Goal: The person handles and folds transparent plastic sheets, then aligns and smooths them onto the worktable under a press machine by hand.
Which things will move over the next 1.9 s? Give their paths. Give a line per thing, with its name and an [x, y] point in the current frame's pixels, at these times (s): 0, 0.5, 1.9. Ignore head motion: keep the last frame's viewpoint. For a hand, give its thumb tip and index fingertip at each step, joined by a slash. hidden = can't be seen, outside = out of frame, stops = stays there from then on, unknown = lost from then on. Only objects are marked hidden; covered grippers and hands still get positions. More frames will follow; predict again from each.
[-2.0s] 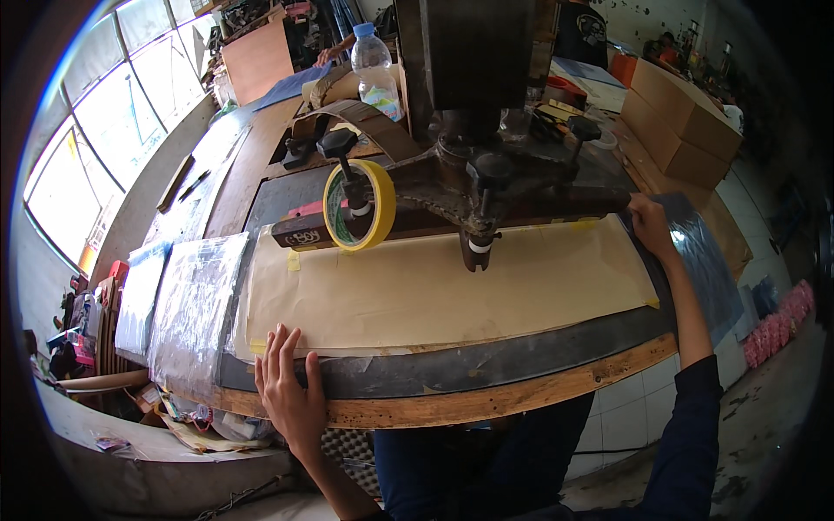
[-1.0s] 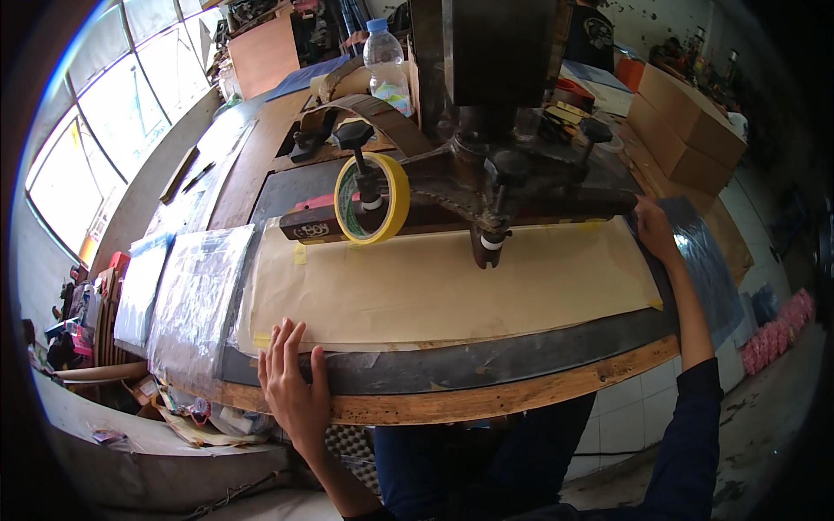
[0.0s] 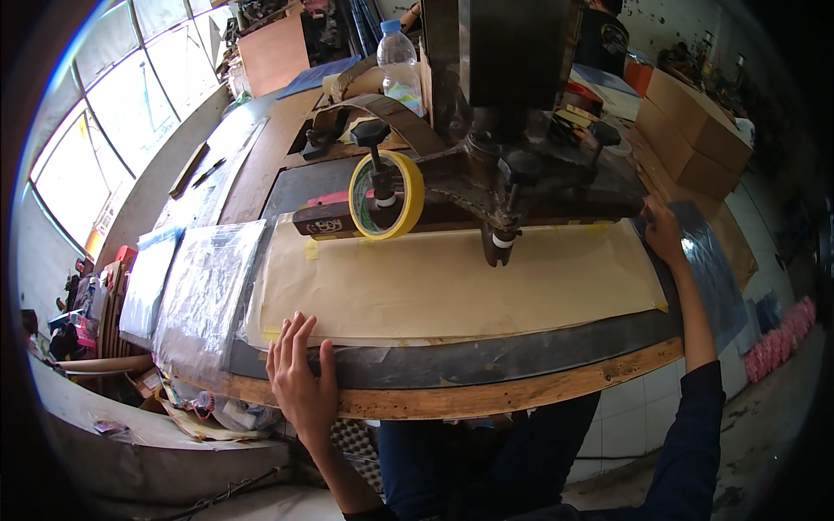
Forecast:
transparent plastic sheet: [706, 276] [683, 279] [466, 402]
left hand: [324, 343]/[308, 321] [329, 341]/[313, 321] [482, 468]/[487, 418]
right hand: [656, 220]/[645, 207] [694, 229]/[690, 222] [425, 347]/[408, 319]

